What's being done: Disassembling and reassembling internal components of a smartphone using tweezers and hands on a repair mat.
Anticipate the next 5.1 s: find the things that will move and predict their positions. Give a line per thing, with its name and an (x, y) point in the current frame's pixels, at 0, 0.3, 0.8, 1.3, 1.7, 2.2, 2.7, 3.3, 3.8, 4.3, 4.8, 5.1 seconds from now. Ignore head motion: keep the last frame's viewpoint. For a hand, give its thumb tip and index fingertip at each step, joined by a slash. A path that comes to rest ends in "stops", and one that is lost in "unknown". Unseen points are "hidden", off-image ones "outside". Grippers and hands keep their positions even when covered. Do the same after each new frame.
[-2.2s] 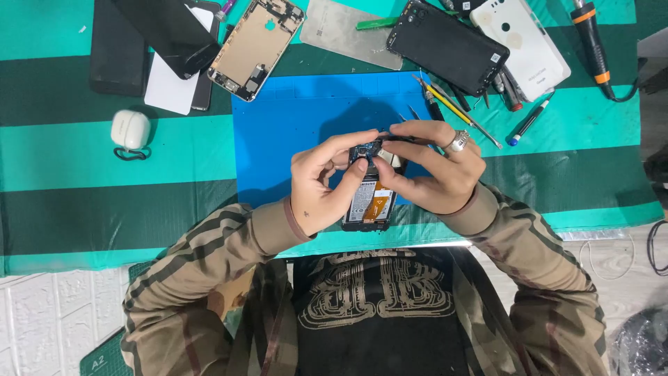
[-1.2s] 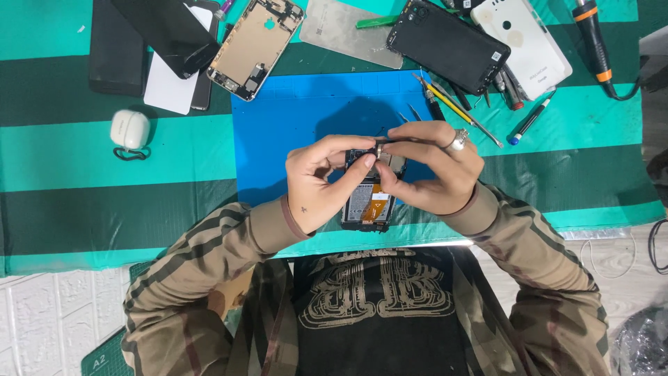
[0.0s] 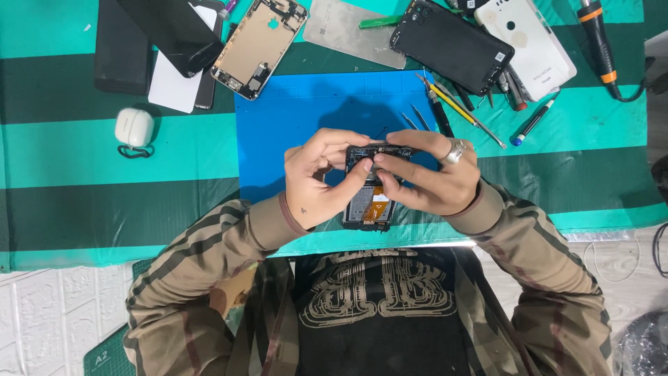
left hand: (364, 157)/(368, 141) (371, 158)/(374, 138) (370, 163)/(372, 142) (367, 163)/(371, 142) (370, 161)/(379, 148) (371, 163)/(380, 150) (368, 161)/(378, 147) (370, 166)/(381, 148) (368, 167)/(380, 149) (371, 169)/(377, 148) (371, 170)/(374, 151) (370, 172)/(375, 153)

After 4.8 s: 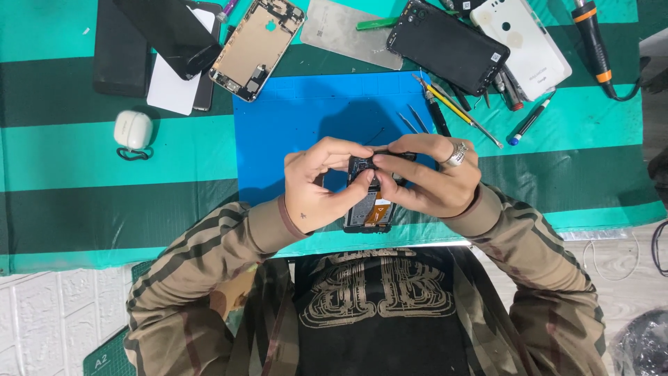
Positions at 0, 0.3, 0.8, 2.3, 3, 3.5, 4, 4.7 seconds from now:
left hand: (369, 170)/(371, 151) (368, 172)/(373, 153) (369, 166)/(373, 155) (368, 168)/(375, 151) (370, 171)/(377, 153) (370, 173)/(377, 163) (371, 179)/(377, 169) (364, 167)/(370, 159)
right hand: (382, 170)/(379, 163) (381, 172)/(381, 163) (376, 175)/(380, 164) (380, 174)/(379, 166) (379, 178)/(380, 174) (380, 179)/(381, 175) (379, 182)/(388, 178) (373, 174)/(385, 150)

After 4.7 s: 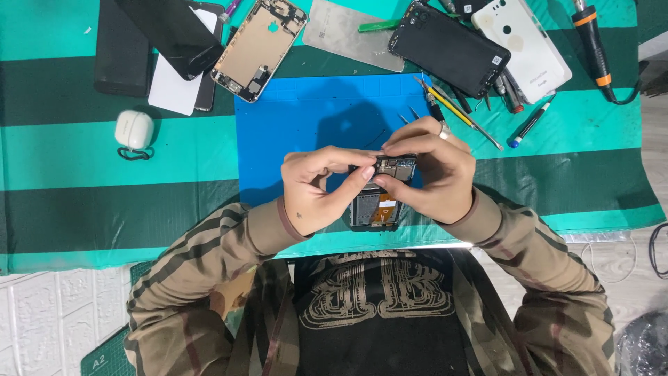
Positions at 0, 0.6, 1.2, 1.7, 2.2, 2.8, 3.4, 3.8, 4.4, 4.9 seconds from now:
left hand: (366, 169)/(371, 161) (369, 169)/(371, 164) (369, 173)/(373, 167) (361, 163)/(365, 158) (362, 157)/(365, 146) (358, 136)/(361, 129) (355, 132)/(360, 126) (357, 133)/(371, 129) (352, 137)/(355, 130) (347, 128)/(360, 123)
right hand: (374, 175)/(386, 152) (374, 176)/(382, 164) (380, 182)/(377, 174) (383, 169)/(378, 164) (377, 169)/(381, 152) (385, 154)/(374, 125) (392, 151)/(378, 119) (403, 151)/(389, 123) (401, 156)/(389, 132) (404, 148)/(395, 123)

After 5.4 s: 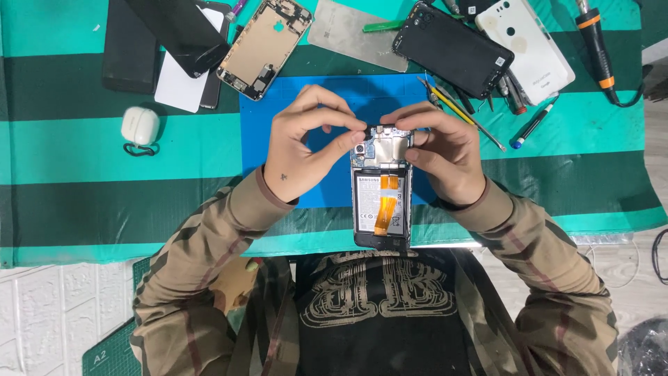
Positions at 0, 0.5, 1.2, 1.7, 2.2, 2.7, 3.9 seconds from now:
left hand: (363, 129)/(365, 129) (364, 134)/(366, 126) (364, 133)/(364, 126) (363, 132)/(364, 124) (364, 136)/(366, 124) (366, 148)/(373, 147) (378, 168)/(378, 161)
right hand: (406, 150)/(397, 124) (407, 150)/(399, 126) (408, 150)/(400, 126) (406, 152)/(399, 127) (406, 154)/(401, 130) (385, 163)/(399, 139) (389, 163)/(416, 157)

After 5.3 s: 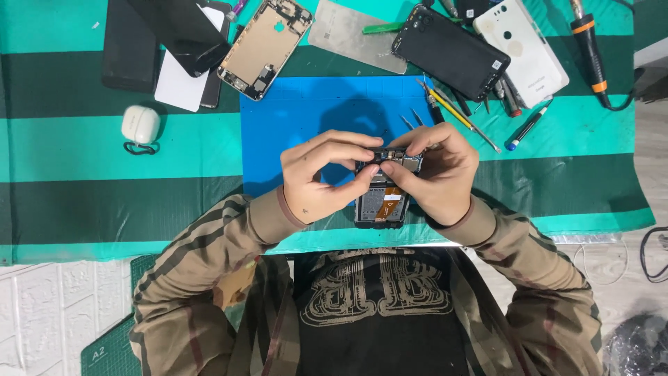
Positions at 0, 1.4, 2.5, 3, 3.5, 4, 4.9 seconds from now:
opened Samsung phone with exposed battery: (385, 187) (389, 182) (394, 171) stops
left hand: (379, 164)/(378, 156) (377, 151)/(385, 136) (376, 149)/(380, 147) (374, 144)/(379, 144) (372, 148)/(377, 149) (372, 155)/(381, 150) (373, 158)/(372, 162)
right hand: (383, 163)/(411, 155) (382, 145)/(406, 137) (407, 127)/(422, 128) (407, 126)/(421, 127) (408, 126)/(419, 130) (417, 131)/(429, 135) (415, 132)/(431, 136)

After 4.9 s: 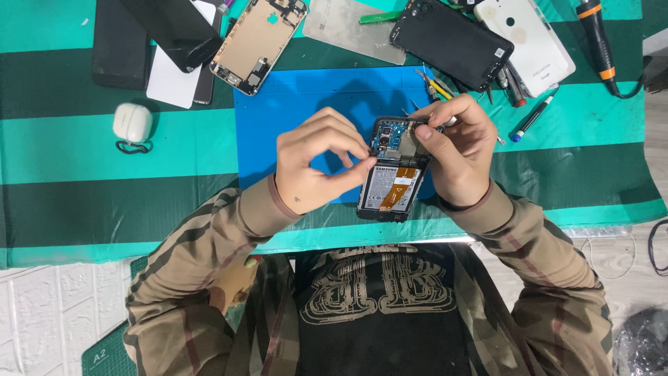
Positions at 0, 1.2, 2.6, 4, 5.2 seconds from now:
opened Samsung phone with exposed battery: (397, 168) (446, 107) (378, 108) (375, 104) (375, 101)
tiny black phone component: (373, 156) (378, 144) (365, 133) (361, 127) (359, 125)
left hand: (371, 152)/(370, 157) (377, 150)/(376, 138) (360, 138)/(359, 124) (357, 132)/(357, 122) (358, 128)/(356, 115)
right hand: (415, 124)/(431, 128) (500, 70)/(511, 73) (386, 148)/(390, 136) (383, 145)/(378, 128) (391, 146)/(382, 122)

